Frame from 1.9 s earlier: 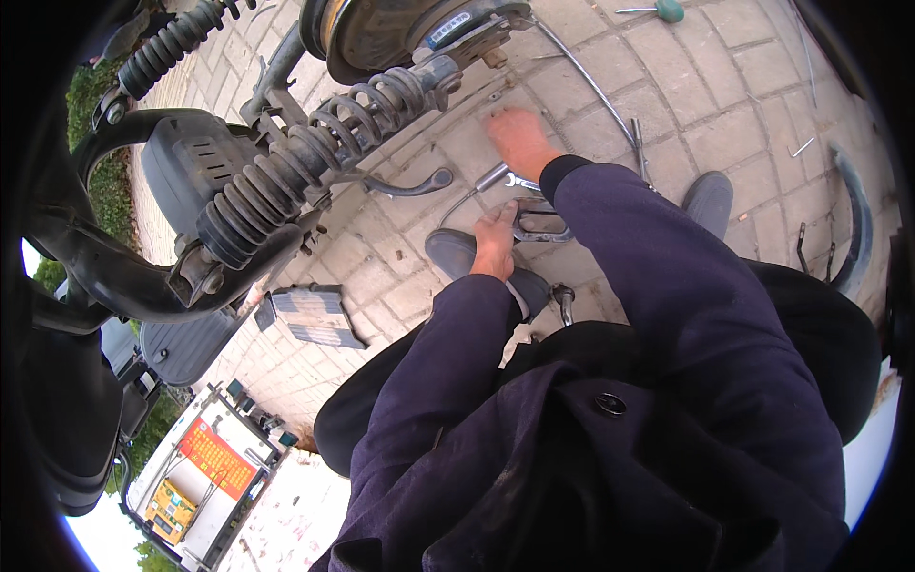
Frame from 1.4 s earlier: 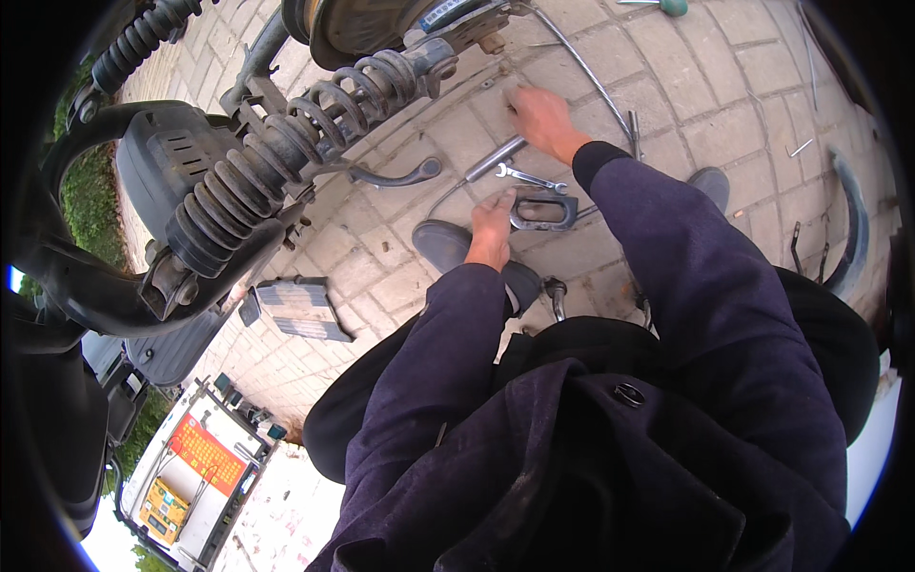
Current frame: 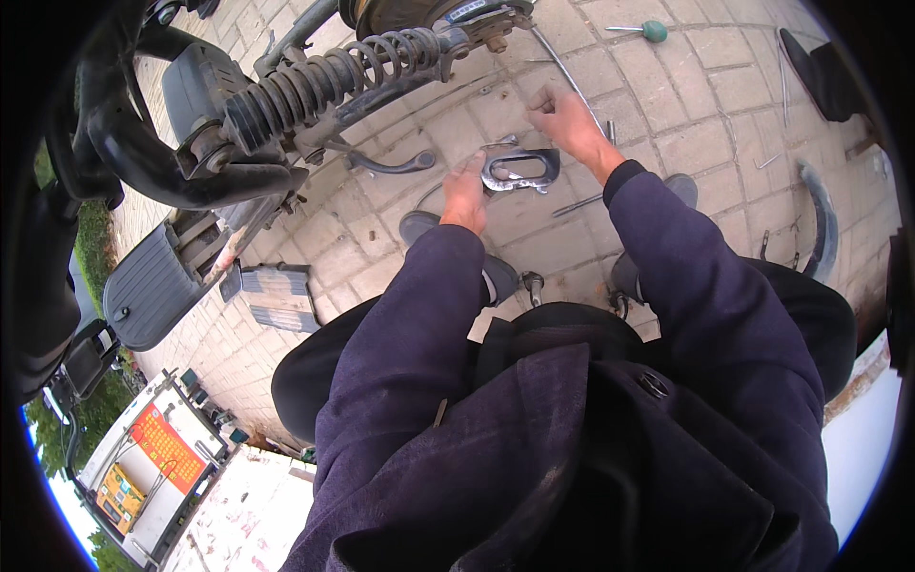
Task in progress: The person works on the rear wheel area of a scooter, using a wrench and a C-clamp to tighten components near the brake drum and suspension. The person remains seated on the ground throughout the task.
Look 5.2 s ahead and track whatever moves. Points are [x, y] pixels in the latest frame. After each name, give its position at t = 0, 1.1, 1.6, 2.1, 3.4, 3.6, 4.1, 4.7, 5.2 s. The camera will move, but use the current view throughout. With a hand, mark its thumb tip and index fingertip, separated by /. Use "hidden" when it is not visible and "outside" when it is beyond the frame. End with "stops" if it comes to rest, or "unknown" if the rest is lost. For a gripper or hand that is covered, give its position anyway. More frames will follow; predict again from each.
grey metal bracket with oval slot: [520, 167] [520, 49] [507, 61] [531, 53] [529, 59] stops
left hand: [478, 152]/[487, 152] [458, 48]/[473, 42] [458, 54]/[473, 45] [466, 50]/[475, 47] [464, 53]/[476, 54] [465, 49]/[476, 48] [467, 49]/[476, 49] [467, 53]/[482, 46] [469, 53]/[483, 48]
right hand: [527, 114]/[535, 110] [518, 46]/[523, 45] [497, 40]/[505, 38] [584, 17]/[589, 20] [561, 38]/[569, 39] [530, 42]/[538, 39] [498, 42]/[509, 40] stops

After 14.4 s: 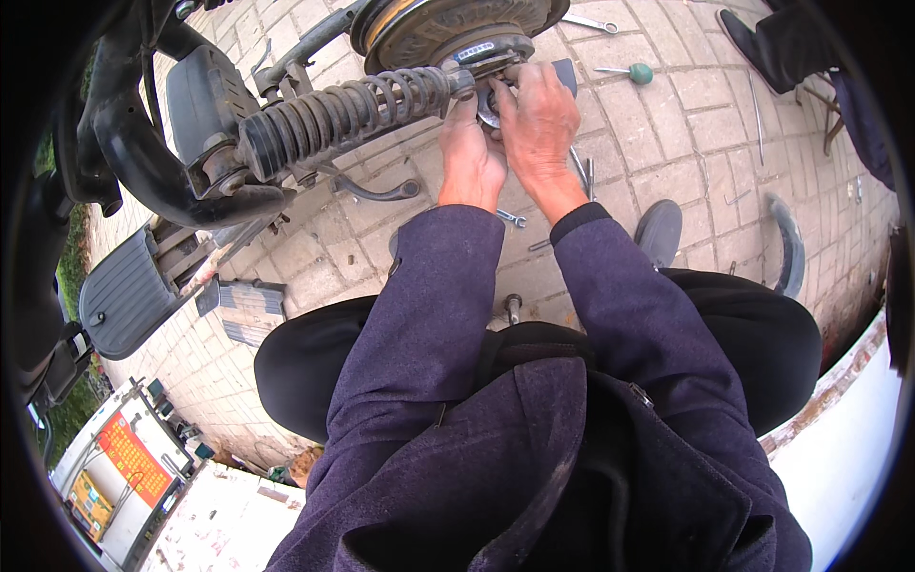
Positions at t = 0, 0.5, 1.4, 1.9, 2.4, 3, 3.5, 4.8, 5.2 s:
left hand: [467, 91]/[477, 81] [465, 90]/[478, 80] [464, 91]/[478, 80] [465, 89]/[479, 80] [469, 84]/[483, 81] [437, 120]/[420, 114] [424, 99]/[411, 95] [483, 133]/[500, 127] [461, 106]/[474, 103]
right hand: [493, 84]/[514, 83] [494, 83]/[512, 85] [494, 82]/[510, 80] [495, 84]/[514, 80] [522, 73]/[538, 69] [611, 132]/[612, 131] [600, 133]/[599, 134] [518, 140]/[526, 138] [494, 103]/[511, 102]

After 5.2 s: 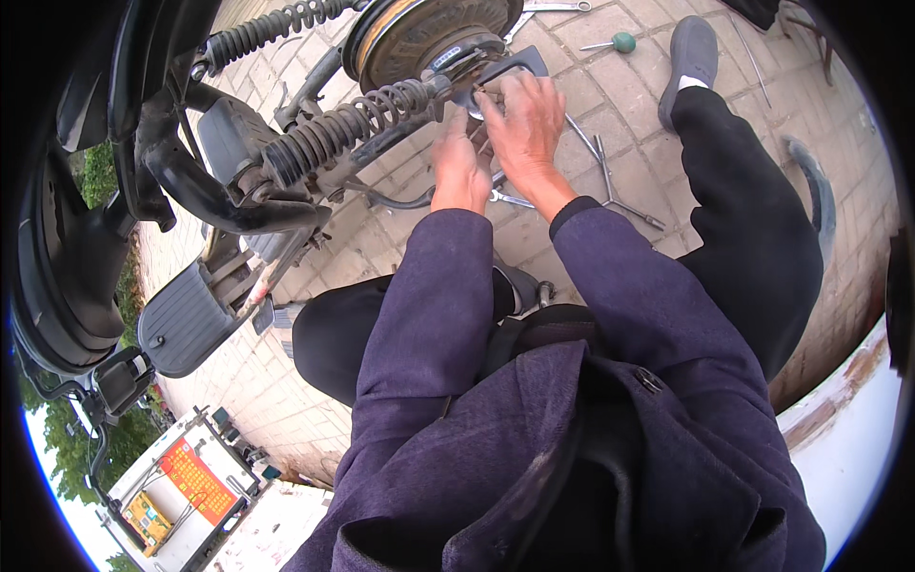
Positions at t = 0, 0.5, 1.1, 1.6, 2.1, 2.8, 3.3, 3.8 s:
small metal nut: hidden hidden hidden hidden hidden hidden [499, 148] [480, 120]
left hand: [458, 109]/[471, 104] [464, 105]/[474, 98] [470, 108]/[475, 100] [464, 105]/[472, 99] [447, 103]/[464, 101] [463, 152]/[476, 152] [484, 145]/[496, 142] [469, 119]/[481, 119]
right hand: [481, 99]/[495, 95] [471, 91]/[480, 91] [468, 90]/[477, 91] [475, 92]/[486, 89] [554, 155]/[565, 153] [502, 125]/[502, 122] [503, 155]/[507, 145] [486, 136]/[493, 126]

